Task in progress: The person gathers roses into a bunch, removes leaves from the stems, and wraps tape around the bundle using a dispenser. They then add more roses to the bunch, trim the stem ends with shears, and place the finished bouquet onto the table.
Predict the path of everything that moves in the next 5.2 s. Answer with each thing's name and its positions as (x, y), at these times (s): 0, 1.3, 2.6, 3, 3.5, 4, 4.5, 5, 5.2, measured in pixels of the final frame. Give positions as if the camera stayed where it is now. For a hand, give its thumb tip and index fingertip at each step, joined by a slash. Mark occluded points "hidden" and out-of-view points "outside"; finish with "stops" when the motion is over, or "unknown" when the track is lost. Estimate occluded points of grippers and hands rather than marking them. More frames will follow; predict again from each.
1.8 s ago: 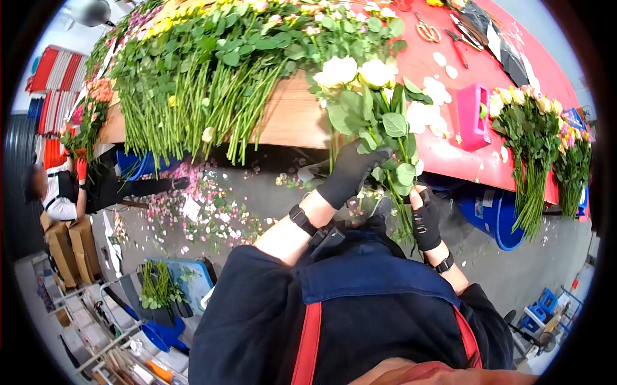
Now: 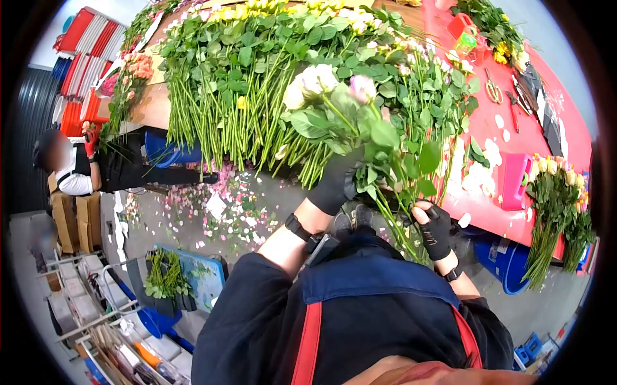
mixed white, pink and yellow rose bouquet: (352, 140) (363, 147) (254, 157) (186, 158) (201, 136) (186, 120) (192, 109) (190, 119) (170, 119)
left hand: (366, 157)/(378, 149) (377, 154)/(382, 163) (282, 191)/(278, 162) (190, 161)/(203, 157) (203, 143)/(214, 140) (201, 136)/(215, 132) (195, 127)/(204, 109) (197, 129)/(207, 128) (177, 122)/(179, 130)
right hand: (415, 211)/(413, 208) (451, 151)/(453, 152) (333, 126)/(343, 138) (328, 92)/(334, 99) (233, 173)/(239, 173) (202, 135)/(198, 128) (224, 152)/(225, 144) (213, 127)/(227, 131) (258, 76)/(272, 83)

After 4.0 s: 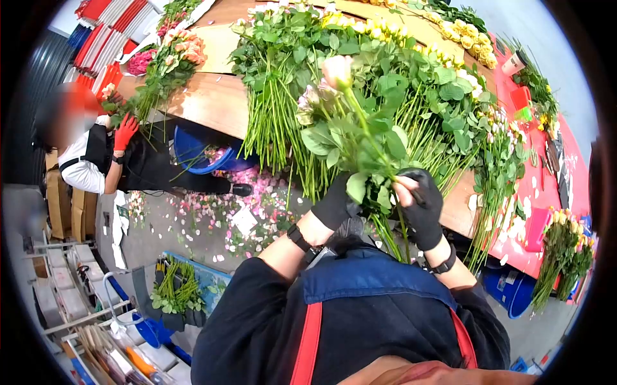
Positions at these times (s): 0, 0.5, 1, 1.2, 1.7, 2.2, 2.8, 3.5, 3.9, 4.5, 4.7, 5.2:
mixed white, pink and yellow rose bouquet: (352, 154) (356, 140) (332, 147) (303, 138) (248, 128) (241, 117) (228, 123) (204, 134) (199, 129) (266, 143) (322, 178) (451, 302)
left hand: (367, 178)/(382, 177) (377, 171)/(374, 146) (349, 164)/(354, 164) (316, 146)/(318, 157) (253, 134)/(263, 135) (246, 126)/(254, 127) (227, 133)/(242, 131) (211, 140)/(223, 134) (206, 136)/(213, 131) (265, 164)/(281, 158) (321, 199)/(331, 198) (439, 326)/(448, 319)
right hand: (401, 189)/(401, 180) (397, 205)/(400, 197) (390, 174)/(394, 179) (403, 118)/(411, 128) (349, 116)/(358, 124) (342, 125)/(351, 125) (258, 176)/(254, 165) (252, 82)/(271, 80) (270, 69)/(280, 66) (288, 215)/(291, 209) (333, 264)/(335, 259) (416, 347)/(424, 341)

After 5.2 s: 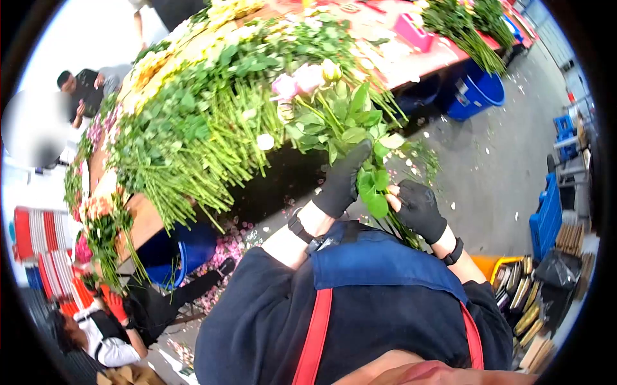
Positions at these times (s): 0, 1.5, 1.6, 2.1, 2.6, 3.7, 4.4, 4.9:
mixed white, pink and yellow rose bouquet: (347, 135) (452, 23) (459, 22) (471, 25) (460, 16) (476, 16) (465, 5) outside
left hand: (369, 160)/(373, 146) (446, 41)/(440, 41) (457, 39)/(450, 39) (468, 41)/(459, 40) (449, 38)/(440, 34) (469, 43)/(460, 37) (466, 32)/(464, 23) (388, 44)/(381, 39)
right hand: (387, 198)/(388, 186) (451, 31)/(450, 30) (459, 38)/(457, 37) (449, 40)/(446, 37) (459, 25)/(460, 30) (484, 38)/(476, 35) (484, 34)/(484, 33) (434, 12)/(430, 4)

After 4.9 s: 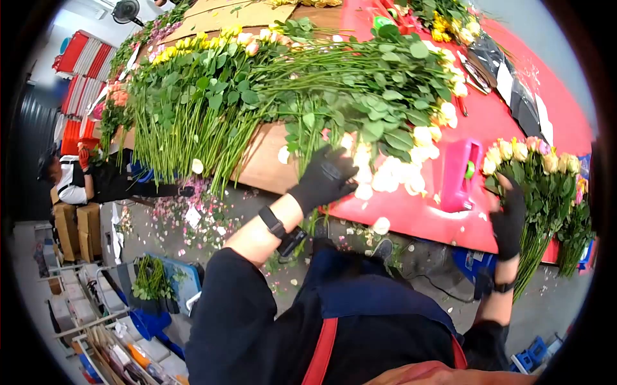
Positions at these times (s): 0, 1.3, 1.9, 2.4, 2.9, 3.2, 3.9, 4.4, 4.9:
large bunch of cream roses: (371, 82) (355, 72) (346, 67) (372, 54) (395, 136) (433, 136) (415, 172) (422, 150) (422, 150)
left hand: (356, 181)/(355, 167) (281, 82)/(289, 78) (329, 200)/(322, 165) (320, 194)/(322, 166) (284, 81)/(291, 65) (288, 84)/(290, 80) (355, 234)/(348, 228) (346, 251)/(345, 237) (267, 177)/(284, 174)
right hand: (494, 196)/(504, 179) (332, 75)/(318, 59) (302, 77)/(301, 65) (316, 58)/(308, 45) (353, 208)/(357, 207) (391, 221)/(394, 220) (399, 241)/(394, 230) (404, 202)/(411, 198) (307, 255)/(311, 243)

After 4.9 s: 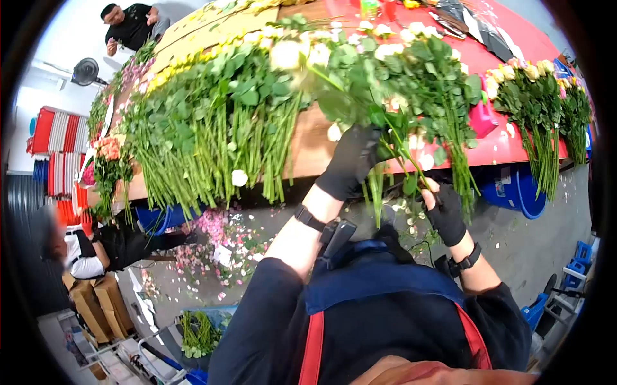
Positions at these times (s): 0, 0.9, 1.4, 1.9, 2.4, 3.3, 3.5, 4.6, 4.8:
white and pale pink rose bouquet: (352, 101) (271, 146) (297, 106) (300, 99) (254, 110) (236, 111) (238, 114) (247, 124) (247, 125)
left hand: (368, 130)/(378, 125) (271, 155)/(288, 146) (309, 123)/(314, 110) (306, 110)/(315, 105) (266, 117)/(280, 119) (248, 113)/(263, 112) (247, 116)/(264, 118) (271, 147)/(269, 125) (271, 143)/(272, 125)
right hand: (426, 191)/(424, 180) (357, 183)/(360, 184) (447, 120)/(450, 119) (343, 165)/(347, 164) (383, 107)/(391, 111) (358, 115)/(363, 111) (361, 126)/(366, 130) (296, 144)/(297, 138) (288, 144)/(286, 137)

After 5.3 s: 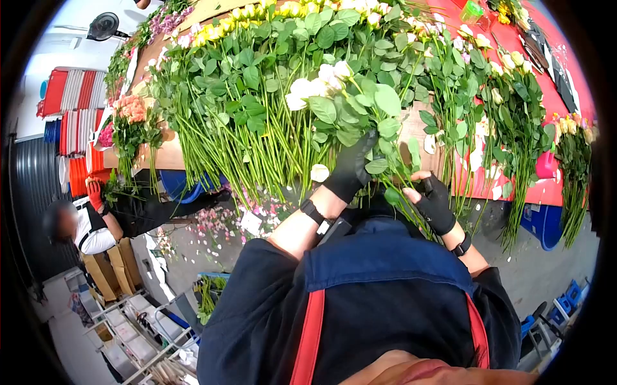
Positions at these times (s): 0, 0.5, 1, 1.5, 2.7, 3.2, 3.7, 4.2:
white and pale pink rose bouquet: (359, 130) (357, 124) (352, 136) (333, 128) (268, 144) (236, 161) (225, 163) (251, 154)
left hand: (387, 158)/(380, 126) (384, 163)/(383, 140) (362, 156)/(375, 155) (352, 176)/(357, 155) (282, 148)/(283, 162) (247, 167)/(248, 177) (235, 172)/(240, 172) (258, 166)/(270, 161)
right hand: (409, 190)/(414, 180) (414, 174)/(420, 162) (403, 223)/(400, 219) (421, 197)/(422, 198) (331, 99)/(350, 104) (327, 87)/(341, 88) (366, 122)/(375, 121) (412, 132)/(413, 131)

